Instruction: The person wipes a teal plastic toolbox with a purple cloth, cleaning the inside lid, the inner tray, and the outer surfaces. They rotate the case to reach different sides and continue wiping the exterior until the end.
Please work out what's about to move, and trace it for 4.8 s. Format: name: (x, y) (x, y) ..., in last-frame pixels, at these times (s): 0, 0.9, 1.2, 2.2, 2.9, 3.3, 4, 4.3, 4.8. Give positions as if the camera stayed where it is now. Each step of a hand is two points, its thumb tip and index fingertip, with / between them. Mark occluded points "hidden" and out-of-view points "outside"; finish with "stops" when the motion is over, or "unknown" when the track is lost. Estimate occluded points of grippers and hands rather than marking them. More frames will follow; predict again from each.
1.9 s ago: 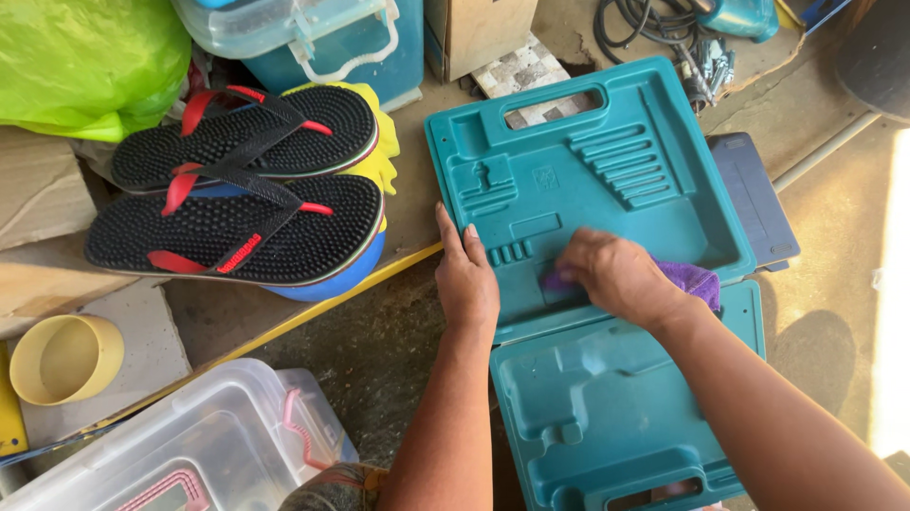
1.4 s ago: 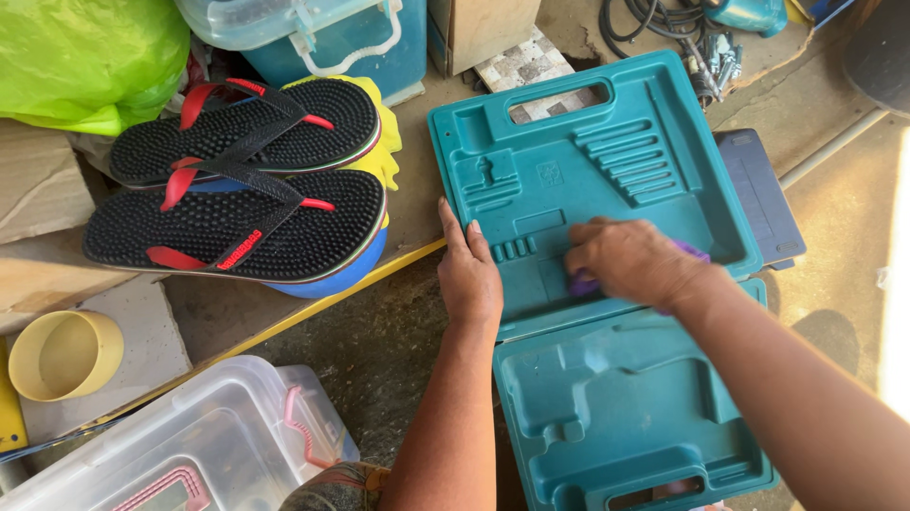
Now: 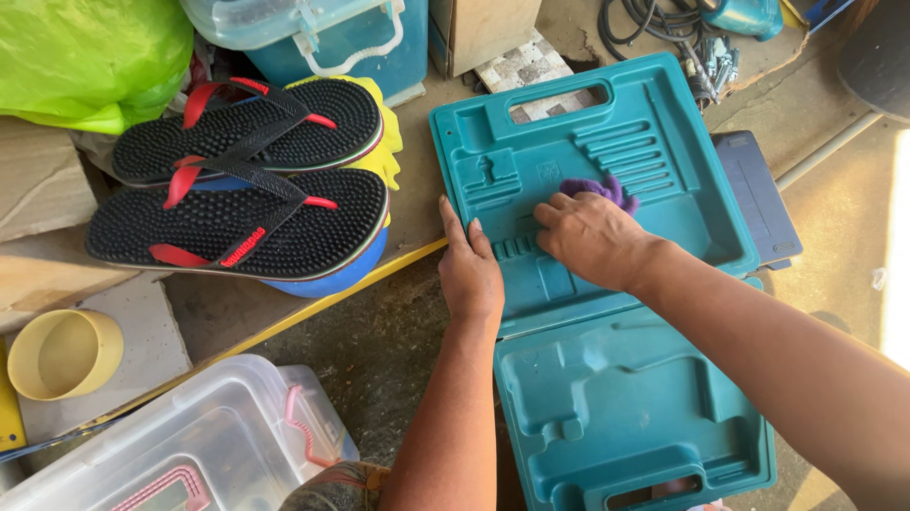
purple cloth: (597, 202) (606, 237) (631, 257) (580, 276) (544, 278) (545, 291) (554, 297) (614, 323) (605, 339)
left hand: (476, 225)/(443, 198) (475, 224)/(442, 198) (475, 224)/(443, 198) (473, 218)/(456, 197) (473, 217)/(455, 197) (473, 216)/(456, 199) (454, 222)/(483, 224) (464, 228)/(469, 213) (479, 230)/(459, 210)
right hand: (564, 257)/(565, 258) (567, 262)/(576, 255) (571, 257)/(588, 254) (527, 281)/(509, 270) (520, 273)/(507, 268) (531, 290)/(516, 285) (558, 287)/(569, 280) (606, 328)/(606, 302) (592, 342)/(576, 324)

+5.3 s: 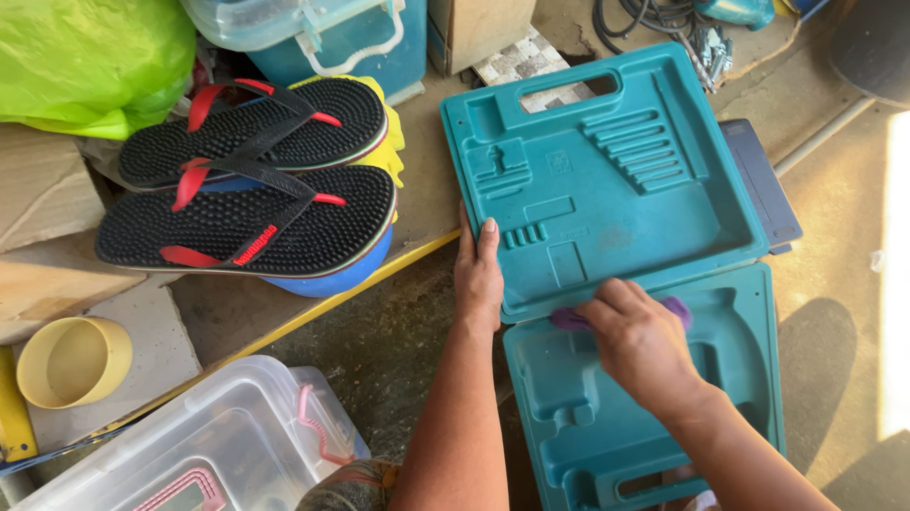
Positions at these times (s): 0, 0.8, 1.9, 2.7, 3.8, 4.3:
teal plastic tool case: (634, 291) (628, 292) (622, 284) (645, 280) (721, 259) (721, 259)
purple cloth: (623, 315) (579, 325) (746, 310) (744, 240) (701, 173) (759, 155)
left hand: (488, 219)/(463, 201) (486, 221)/(463, 201) (472, 212)/(459, 207) (655, 305)/(630, 254) (727, 183)/(730, 161) (876, 118)/(858, 130)
right hand: (591, 324)/(572, 314) (562, 328)/(559, 318) (758, 275)/(768, 263) (720, 247)/(762, 219) (717, 151)/(674, 153) (715, 158)/(675, 156)

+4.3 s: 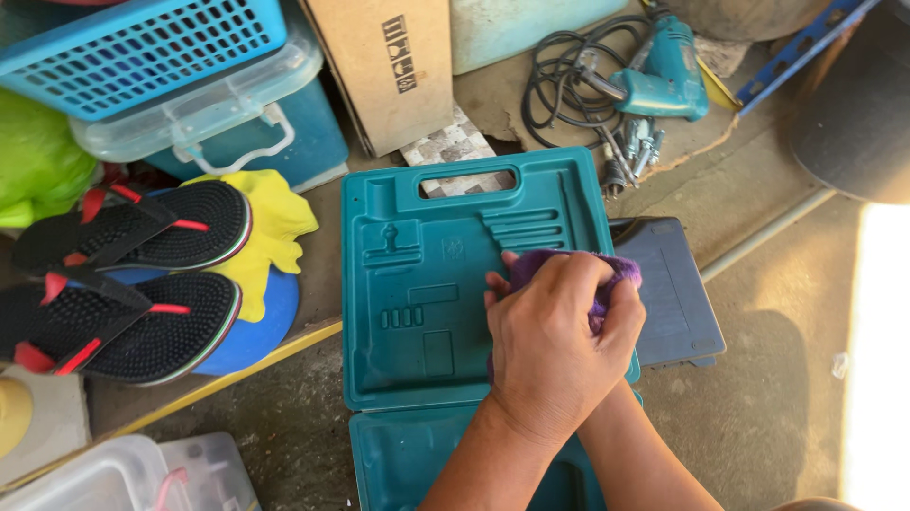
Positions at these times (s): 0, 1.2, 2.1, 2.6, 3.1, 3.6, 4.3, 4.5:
teal plastic tool case: (491, 402) (491, 402) (491, 402) (491, 402) (499, 395) (509, 413) (620, 244) (618, 234)
purple cloth: (572, 281) (504, 253) (519, 306) (548, 298) (616, 313) (647, 342) (738, 312) (727, 318)
thin metal drill bit: hidden (532, 326) (623, 157) hidden hidden hidden hidden hidden
left hand: (626, 275)/(605, 286) (475, 155)/(484, 153) (539, 272)/(548, 270) (388, 269)/(406, 268) (362, 350)/(362, 361) (347, 330)/(346, 332) (354, 247)/(356, 230) (317, 368)/(306, 352)
right hand: (566, 267)/(530, 261) (572, 266)/(509, 285) (634, 159)/(632, 148) (606, 266)/(578, 266) (661, 246)/(656, 241) (672, 290)/(648, 270) (779, 300)/(765, 266) (774, 302)/(762, 270)

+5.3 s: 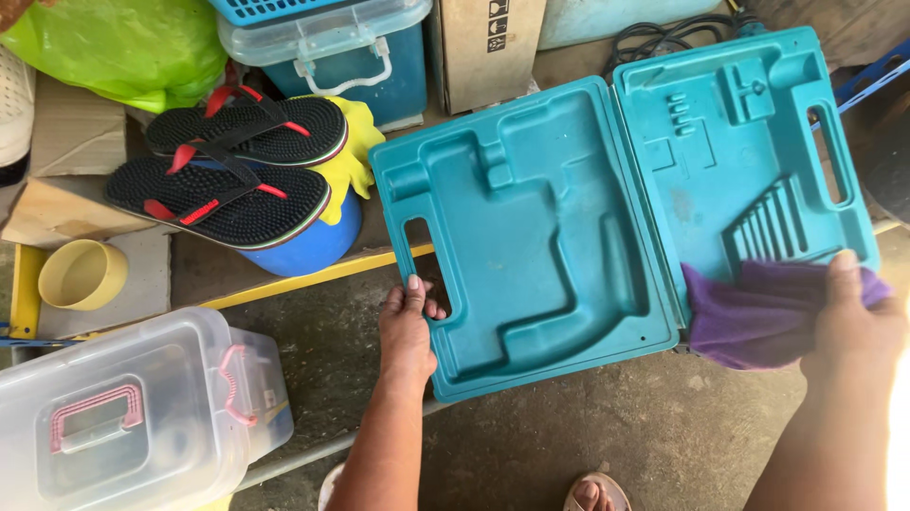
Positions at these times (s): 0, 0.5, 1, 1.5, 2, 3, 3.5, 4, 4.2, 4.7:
teal plastic tool case: (647, 210) (638, 221) (631, 212) (629, 219) (618, 227) (634, 228) (634, 233) (631, 222) stops
purple cloth: (768, 312) (625, 306) (618, 290) (611, 281) (585, 154) (826, 477) (656, 334) (632, 352) (629, 293) (664, 277)
left hand: (413, 277)/(428, 290) (412, 263)/(428, 279) (503, 259)/(499, 229) (538, 264)/(527, 220) (531, 258)/(528, 224) (533, 256)/(528, 218) stops
right hand: (848, 259)/(843, 278) (563, 351)/(578, 320) (574, 320)/(615, 281) (579, 310)/(615, 269) (589, 159)/(599, 115) (844, 440)/(855, 400) (647, 360)/(652, 324) (632, 340)/(642, 333) (625, 282)/(616, 251) (599, 326)/(606, 305)

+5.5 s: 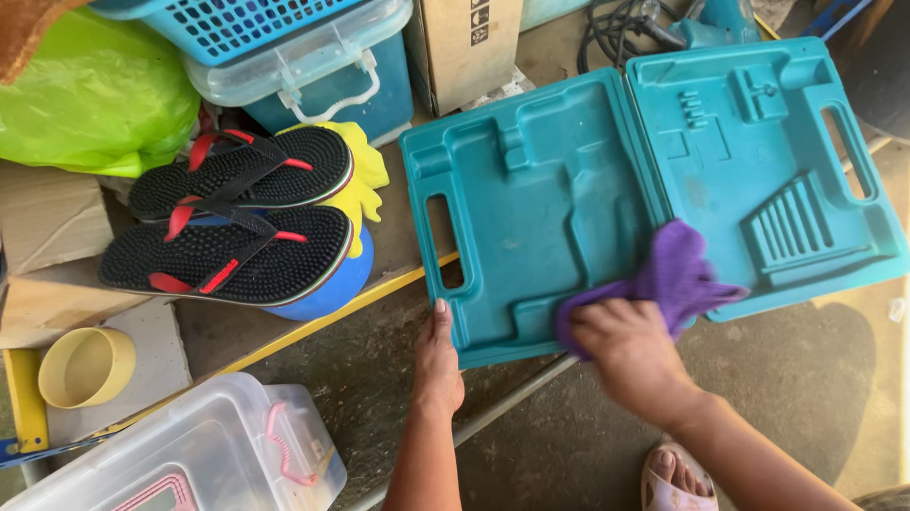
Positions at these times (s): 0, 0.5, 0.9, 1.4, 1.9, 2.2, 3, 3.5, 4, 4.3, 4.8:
purple cloth: (661, 284) (535, 304) (528, 290) (518, 299) (517, 284) (541, 273) (588, 286) (577, 214) (502, 163) (492, 177) (473, 147)
left hand: (436, 301)/(439, 306) (428, 302)/(455, 301) (413, 301)/(449, 298) (387, 299)/(437, 286) (419, 290)/(441, 280) (423, 288)/(435, 282) (451, 285)/(425, 274) stops
right hand: (590, 359)/(558, 324) (487, 375)/(457, 345) (466, 303)/(454, 277) (481, 341)/(452, 315) (478, 318)/(452, 293) (543, 252)/(548, 241) (543, 262)/(525, 272) (538, 246)/(556, 252) (480, 204)/(507, 211) (467, 201)/(465, 181) (466, 176)/(469, 168)

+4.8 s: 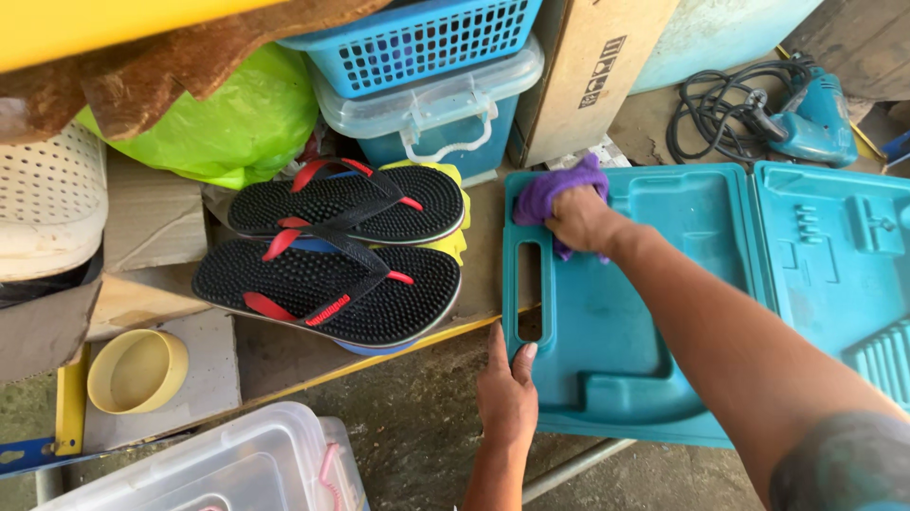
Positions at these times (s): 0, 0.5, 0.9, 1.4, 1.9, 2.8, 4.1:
purple cloth: (560, 199) (535, 279) (549, 215) (531, 303) (537, 375) (579, 349) (562, 359)
left hand: (529, 343)/(495, 321) (530, 343)/(498, 318) (530, 341)/(499, 320) (536, 352)/(522, 335) (478, 348)/(521, 341) (502, 343)/(509, 326) (505, 338)/(511, 324)
right hand: (549, 227)/(552, 219) (548, 297)/(523, 284) (560, 242)/(561, 240) (557, 330)/(548, 326) (563, 424)/(543, 412) (568, 380)/(564, 378) (581, 373)/(579, 364)

